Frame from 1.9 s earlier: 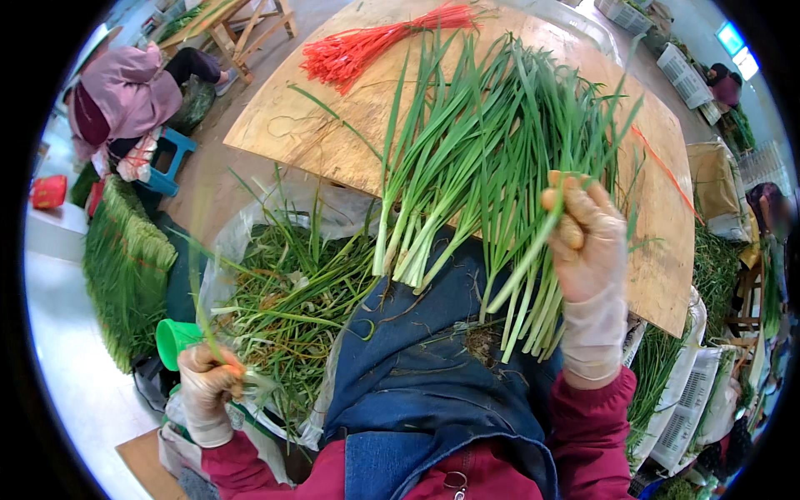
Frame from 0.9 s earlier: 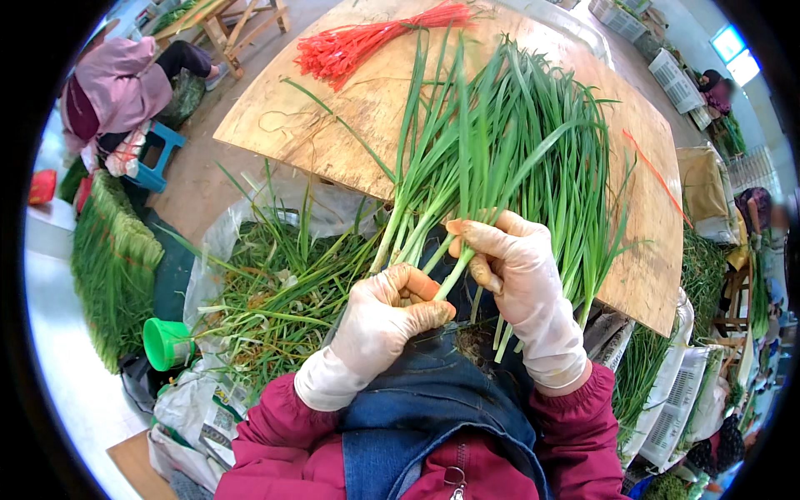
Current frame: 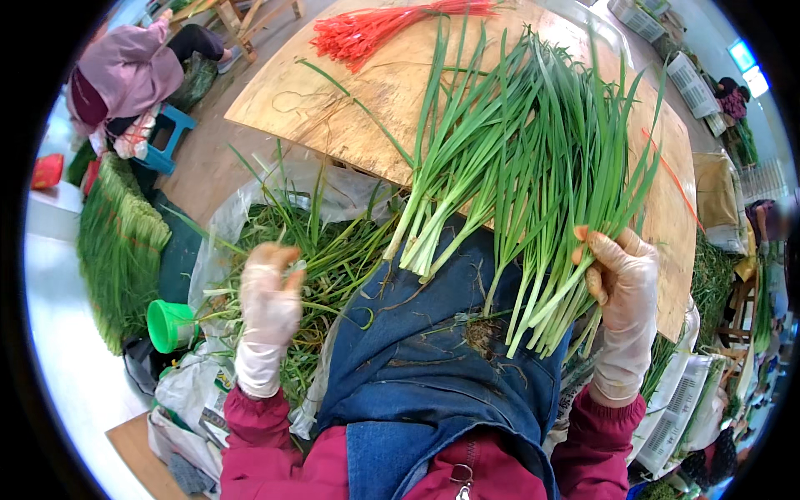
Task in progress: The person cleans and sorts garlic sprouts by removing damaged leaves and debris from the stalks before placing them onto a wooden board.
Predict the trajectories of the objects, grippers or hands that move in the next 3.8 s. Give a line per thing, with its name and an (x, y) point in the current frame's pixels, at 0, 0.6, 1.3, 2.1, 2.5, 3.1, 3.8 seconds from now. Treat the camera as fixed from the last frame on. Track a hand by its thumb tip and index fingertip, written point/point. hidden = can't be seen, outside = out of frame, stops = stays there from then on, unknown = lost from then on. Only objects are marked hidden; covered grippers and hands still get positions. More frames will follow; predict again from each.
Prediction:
small bunch of garlic sprouts: (450, 169) (481, 186) (477, 199) (537, 203) (520, 206) (514, 208) (484, 196)
left hand: (297, 268)/(296, 255) (466, 240)/(465, 247) (346, 131)/(356, 140) (410, 226)/(413, 211) (515, 253)/(508, 262) (496, 245)/(484, 256) (484, 226)/(480, 236)
right hand: (596, 232)/(584, 233) (456, 271)/(473, 266) (488, 275)/(499, 252) (563, 270)/(541, 277) (539, 276)/(507, 278) (512, 277)/(493, 282) (397, 303)/(422, 250)

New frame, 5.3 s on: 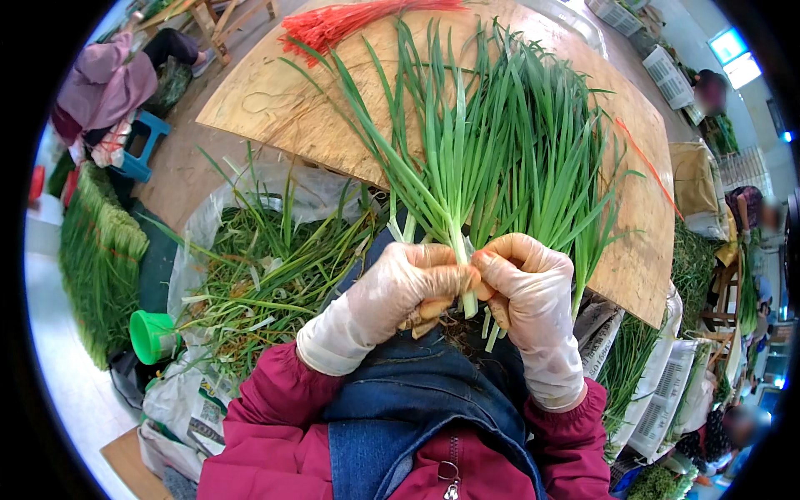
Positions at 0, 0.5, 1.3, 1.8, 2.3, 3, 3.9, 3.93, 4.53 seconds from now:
small bunch of garlic sprouts: (448, 194) (445, 200) (454, 179) (479, 180) (455, 186) (467, 184) (436, 189) (435, 189) (545, 203)
left hand: (470, 263)/(471, 288) (460, 338)/(467, 278) (274, 304)/(270, 287) (449, 283)/(448, 271) (437, 292)/(438, 289) (432, 327)/(438, 329) (388, 301)/(388, 299) (384, 311)/(380, 310) (386, 222)/(380, 221)
right hand: (483, 253)/(481, 262) (462, 301)/(468, 300) (450, 214)/(475, 190) (497, 216)/(496, 214) (439, 230)/(469, 205) (453, 218)/(459, 211) (410, 222)/(421, 226) (419, 218)/(430, 222) (536, 234)/(531, 239)

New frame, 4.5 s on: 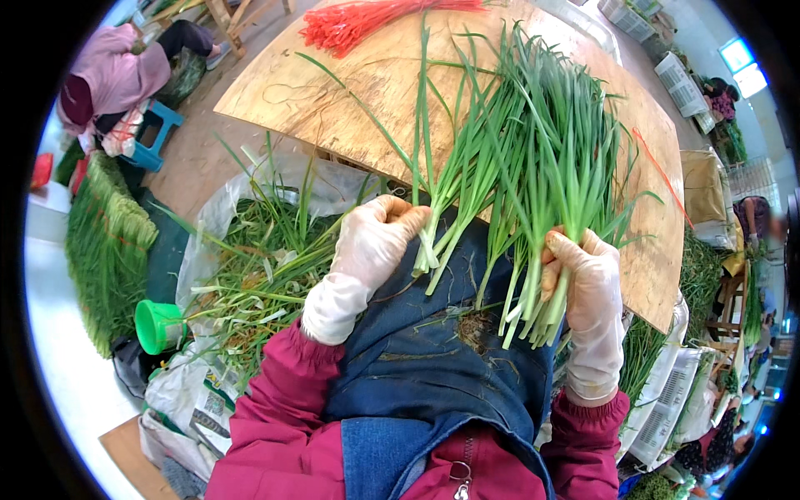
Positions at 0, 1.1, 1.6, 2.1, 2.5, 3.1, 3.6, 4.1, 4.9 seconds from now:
thick garlic sprout: (460, 169) (510, 187) (519, 195) (529, 198) (583, 201) hidden hidden hidden hidden
handful of garlic sprouts: hidden (444, 157) (444, 157) (444, 157) (444, 157) (459, 169) (491, 183) (491, 192) (480, 189)
left hand: (410, 218)/(403, 216) (437, 252)/(426, 240) (480, 267)/(485, 280) (476, 259)/(487, 291) (291, 284)/(292, 287) (433, 257)/(430, 232) (463, 275)/(465, 279) (459, 281)/(454, 278) (397, 243)/(409, 248)
right hand: (555, 236)/(550, 241) (509, 226)/(503, 206) (513, 225)/(509, 227) (524, 227)/(517, 224) (582, 228)/(572, 224) (483, 240)/(477, 240) (481, 231)/(479, 230) (470, 244)/(483, 235) (481, 248)/(481, 238)

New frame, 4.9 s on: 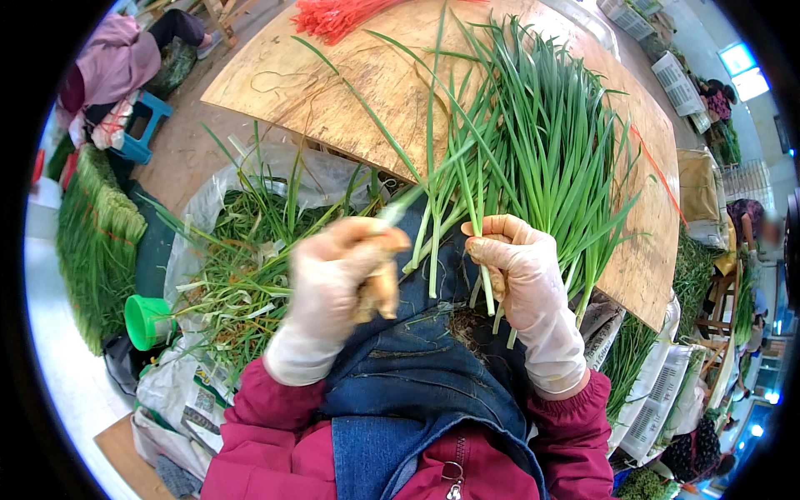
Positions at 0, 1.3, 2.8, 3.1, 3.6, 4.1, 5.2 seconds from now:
handful of garlic sprouts: (469, 181) (493, 197) (534, 215) (556, 227) (565, 234) (560, 226) hidden
large bundle of garlic sprouts: (550, 169) (550, 169) (550, 169) (550, 169) (550, 169) (542, 193) (565, 202)
left hand: (381, 239)/(393, 244) (478, 295)/(478, 269) (487, 174)/(485, 190) (496, 193)/(498, 203) (485, 273)/(481, 274) (481, 234)/(474, 251) (565, 312)/(542, 298)
right hand: (470, 244)/(470, 232) (485, 241)/(472, 238) (530, 271)/(515, 246) (557, 286)/(544, 257) (556, 286)/(549, 265) (624, 300)/(609, 298) (605, 271)/(556, 292)

